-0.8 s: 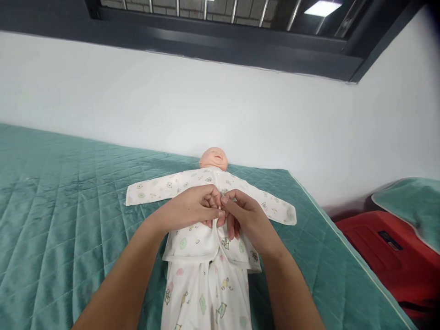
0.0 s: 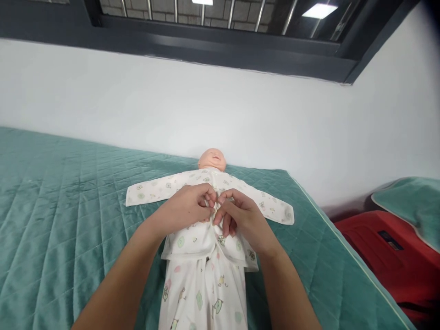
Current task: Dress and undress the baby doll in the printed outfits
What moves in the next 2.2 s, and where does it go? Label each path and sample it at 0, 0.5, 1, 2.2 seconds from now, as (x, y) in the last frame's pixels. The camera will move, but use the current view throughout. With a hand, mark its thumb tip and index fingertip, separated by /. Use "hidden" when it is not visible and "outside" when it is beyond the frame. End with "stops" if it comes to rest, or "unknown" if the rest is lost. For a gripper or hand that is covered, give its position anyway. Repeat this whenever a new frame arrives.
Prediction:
white printed baby jacket: (210, 227) (208, 225) (210, 218) (210, 218)
left hand: (210, 212)/(214, 207) (207, 214)/(212, 207) (205, 200)/(208, 198) (74, 235)/(82, 214)
right hand: (220, 195)/(220, 204) (222, 196)/(222, 202) (245, 186)/(244, 189) (302, 240)/(304, 221)

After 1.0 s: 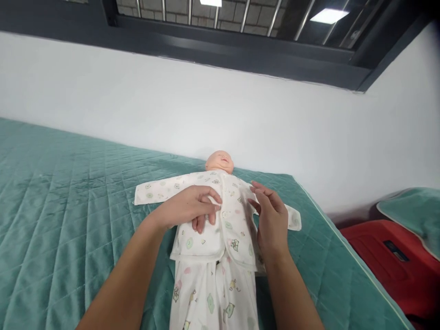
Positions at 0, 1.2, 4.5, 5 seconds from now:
left hand: (217, 204)/(220, 202) (84, 231)/(92, 211) unknown
right hand: (257, 191)/(255, 194) (310, 248)/(312, 228) outside/(343, 294) unknown

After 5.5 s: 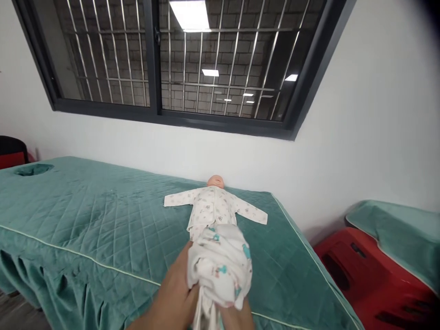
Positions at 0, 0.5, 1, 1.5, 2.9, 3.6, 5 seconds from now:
white baby outfit with teal print: hidden (275, 239) (285, 248) stops

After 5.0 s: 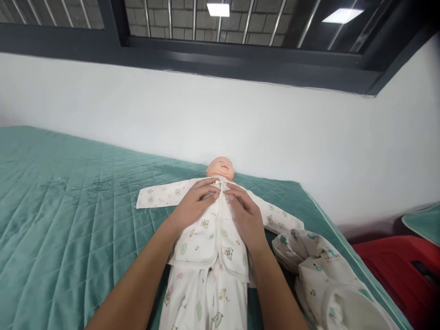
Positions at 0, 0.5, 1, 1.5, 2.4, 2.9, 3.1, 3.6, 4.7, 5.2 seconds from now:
white printed baby jacket: (214, 227) (214, 229) (215, 230) (215, 232) (215, 235) (215, 234) (215, 234) (213, 234) (212, 235) (181, 212)
left hand: (219, 193)/(224, 196) (220, 196)/(224, 195) (221, 200)/(224, 197) (223, 202)/(226, 204) (216, 227)/(220, 225) (217, 223)/(221, 223) (217, 224)/(221, 223) (217, 221)/(214, 221) (220, 203)/(219, 198) (177, 175)/(174, 177)
right hand: (231, 194)/(226, 195) (232, 201)/(225, 198) (229, 201)/(223, 199) (226, 204)/(225, 203) (223, 223)/(221, 198) (221, 223)/(220, 198) (220, 222)/(221, 198) (219, 220)/(218, 199) (240, 198)/(237, 202) (248, 204)/(252, 199)

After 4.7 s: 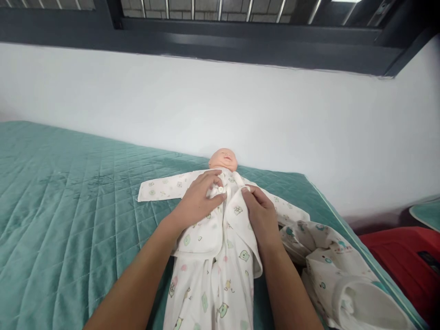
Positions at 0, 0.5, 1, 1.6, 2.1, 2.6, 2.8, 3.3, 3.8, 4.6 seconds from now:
white printed baby jacket: (217, 226) (184, 205) (261, 230) (178, 219) (178, 212) (174, 222) (173, 223) (172, 219) (172, 218) (184, 215)
baby doll in printed romper: (220, 242) (220, 242) (220, 242) (220, 242) (220, 242) (220, 242) (220, 242) (217, 223) (218, 222) (238, 233)
left hand: (224, 195)/(223, 189) (179, 167)/(176, 169) (195, 192)/(191, 184) (196, 179)/(199, 170) (181, 175)/(188, 171) (180, 187)/(190, 177) (181, 188)/(188, 173) (178, 180)/(183, 173) (179, 180)/(182, 173) (169, 179)/(177, 174)
right hand: (245, 188)/(242, 193) (253, 195)/(256, 190) (275, 210)/(271, 201) (250, 189)/(242, 180) (261, 186)/(254, 185) (261, 185)/(251, 182) (257, 186)/(246, 178) (187, 184)/(181, 180) (183, 181)/(180, 175) (202, 178)/(202, 173)

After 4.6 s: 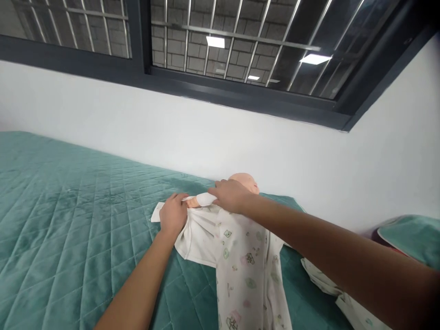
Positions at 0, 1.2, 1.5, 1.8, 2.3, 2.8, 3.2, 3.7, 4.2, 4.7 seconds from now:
white printed baby jacket: (199, 237) (197, 248) (197, 248) (199, 250) (273, 243) (273, 243) (272, 244) (271, 242) (276, 242) (275, 247)
baby doll in printed romper: (247, 253) (235, 254) (235, 254) (235, 254) (238, 250) (230, 252) (224, 252) (220, 251) (218, 256) (229, 263)
left hand: (183, 201)/(189, 196) (197, 209)/(202, 195) (197, 208)/(198, 195) (200, 209)/(203, 196) (266, 220)/(261, 220) (263, 219)/(260, 215) (265, 226)/(265, 221) (265, 217)/(262, 207) (259, 210)/(259, 202) (264, 212)/(262, 204)
right hand: (215, 201)/(215, 196) (263, 222)/(262, 212) (264, 221)/(260, 212) (269, 218)/(265, 214) (268, 217)/(270, 220) (273, 217)/(272, 220) (274, 216)/(273, 220) (283, 218)/(281, 222) (294, 217)/(288, 220) (305, 221)/(298, 214)

